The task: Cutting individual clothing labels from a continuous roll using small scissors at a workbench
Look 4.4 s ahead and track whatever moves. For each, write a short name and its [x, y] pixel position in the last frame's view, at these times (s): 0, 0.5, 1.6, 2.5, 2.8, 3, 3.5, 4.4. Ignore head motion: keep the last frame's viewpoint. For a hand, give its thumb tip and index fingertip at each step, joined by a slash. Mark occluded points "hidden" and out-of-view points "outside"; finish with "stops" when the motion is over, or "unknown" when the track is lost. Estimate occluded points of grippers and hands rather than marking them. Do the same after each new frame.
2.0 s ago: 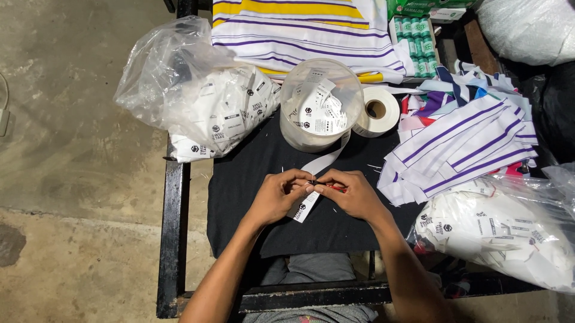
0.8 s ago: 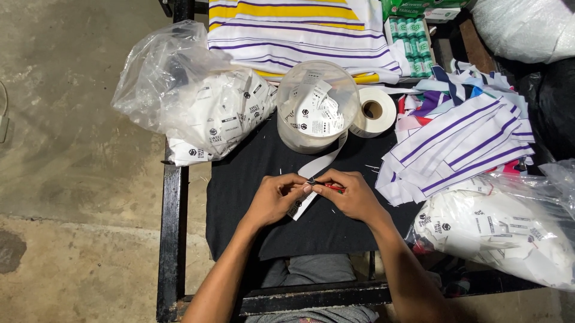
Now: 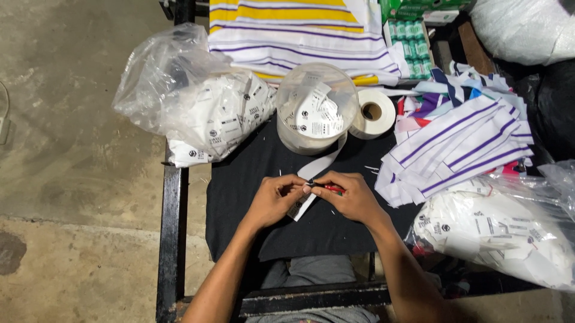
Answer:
small red-handled thread snips: [329, 187] [330, 187] [335, 187] [342, 181] [335, 184] [339, 179] [333, 183] [332, 179]
white printed clothing label: [301, 204] [302, 204] [303, 187] [304, 182] [301, 190] [300, 187] [296, 181] [297, 180]
left hand: [308, 191]/[311, 189] [308, 190]/[312, 188] [305, 178]/[308, 175] [282, 166]/[286, 164] [312, 196]/[313, 184] [309, 188]/[309, 181] [304, 182]/[306, 173] [305, 175]/[307, 171]
right hand: [313, 189]/[312, 184] [314, 189]/[313, 185] [313, 190]/[314, 189] [322, 185]/[323, 178] [315, 192]/[313, 181] [318, 186]/[316, 172] [320, 186]/[309, 172] [316, 175]/[310, 166]

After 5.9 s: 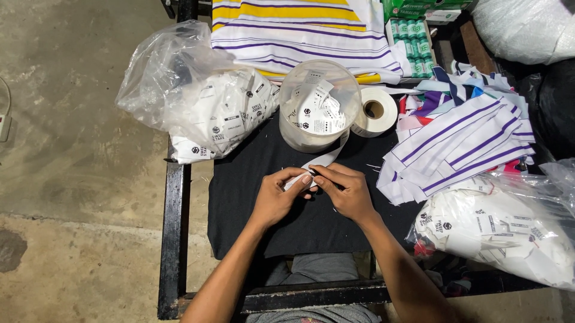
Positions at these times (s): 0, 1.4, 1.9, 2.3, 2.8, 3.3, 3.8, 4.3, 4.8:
small red-handled thread snips: [327, 179] [329, 177] [326, 177] [327, 178] [326, 178] [330, 179] [345, 173] [339, 175] [336, 176]
white printed clothing label: [300, 179] [303, 180] [302, 180] [303, 181] [303, 182] [303, 180] [298, 175] [298, 113] hidden
left hand: [316, 178]/[318, 174] [315, 179]/[318, 176] [315, 179]/[319, 175] [316, 180]/[320, 176] [316, 181]/[320, 177] [315, 178]/[319, 174] [302, 169]/[305, 165] [300, 117]/[304, 101] [315, 114]/[320, 110]
right hand: [315, 175]/[308, 164] [319, 173]/[312, 162] [316, 176]/[310, 164] [315, 177]/[308, 165] [316, 175]/[308, 165] [316, 175]/[311, 162] [328, 169]/[325, 156] [326, 174]/[325, 167] [323, 174]/[323, 173]

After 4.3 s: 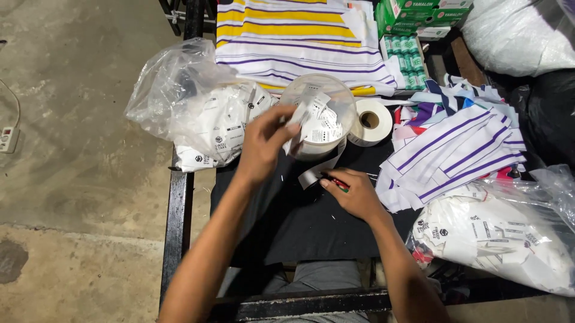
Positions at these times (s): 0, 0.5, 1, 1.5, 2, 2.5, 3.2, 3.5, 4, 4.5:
small red-handled thread snips: [337, 182] [333, 183] [333, 183] [332, 183] [331, 183] [331, 183] [331, 183] [344, 178] [373, 161] [373, 164]
left hand: [297, 126]/[302, 111] [313, 124]/[318, 120] [318, 126]/[319, 121] [316, 123]/[318, 116] [320, 113]/[321, 106] [319, 97]/[337, 93] [327, 127]/[321, 117] [326, 147]/[311, 153] [309, 183]/[306, 184] [319, 219]/[313, 219]
right hand: [324, 181]/[323, 174] [321, 181]/[322, 180] [320, 182]/[320, 177] [320, 183]/[319, 174] [320, 183]/[317, 173] [320, 183]/[319, 174] [321, 183]/[321, 177] [326, 179]/[326, 170] [363, 156]/[363, 147] [357, 158]/[360, 151]

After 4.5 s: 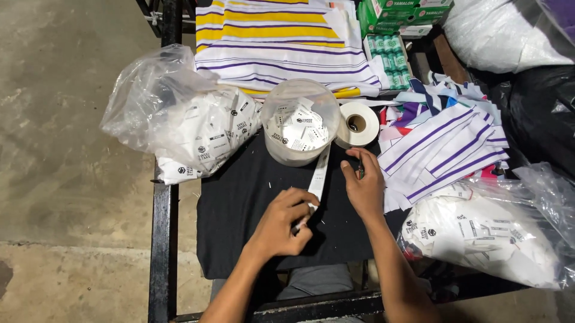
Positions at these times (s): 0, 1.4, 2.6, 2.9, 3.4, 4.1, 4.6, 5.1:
small red-handled thread snips: [359, 168] [337, 179] [327, 184] [316, 195] [316, 198] [314, 201] stops
white label ribbon on a roll: [317, 182] [313, 193] [300, 190] stops
left hand: [307, 227]/[301, 227] [309, 224]/[309, 200] [297, 204]/[302, 194] [294, 200]/[295, 190] [299, 206]/[298, 189] [303, 208]/[303, 186] stops
right hand: [343, 162]/[346, 154] [317, 182]/[318, 184] [321, 185]/[313, 182] [316, 196]/[306, 196] [318, 200]/[306, 195] [313, 201]/[303, 199] stops

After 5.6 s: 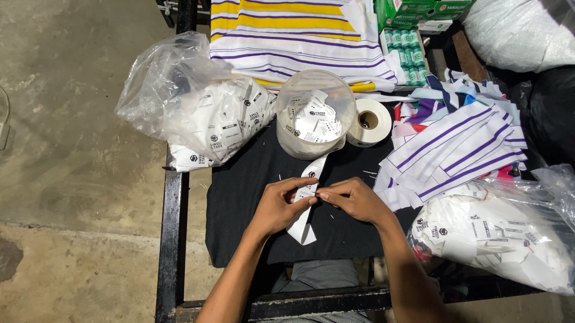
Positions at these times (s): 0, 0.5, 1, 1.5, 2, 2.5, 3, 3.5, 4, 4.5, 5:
white label ribbon on a roll: [309, 184] [310, 183] [310, 183] [312, 183] [312, 183] [313, 183] [313, 183] [314, 182] [315, 179] [320, 164] [320, 164]
left hand: [314, 200]/[317, 179] [314, 200]/[318, 179] [315, 201]/[318, 180] [316, 202]/[319, 180] [316, 202]/[318, 180] [317, 204]/[319, 182] [317, 204]/[319, 182] [318, 205]/[320, 181] [318, 206]/[321, 182] [312, 201]/[307, 161] [306, 183]/[306, 165]
right hand: [323, 195]/[311, 193] [323, 195]/[311, 191] [323, 194]/[311, 190] [321, 193]/[308, 190] [321, 194]/[309, 191] [321, 195]/[308, 195] [321, 194]/[307, 189] [317, 195]/[304, 188] [317, 196]/[305, 191] [329, 195]/[318, 191] [310, 195]/[309, 197]

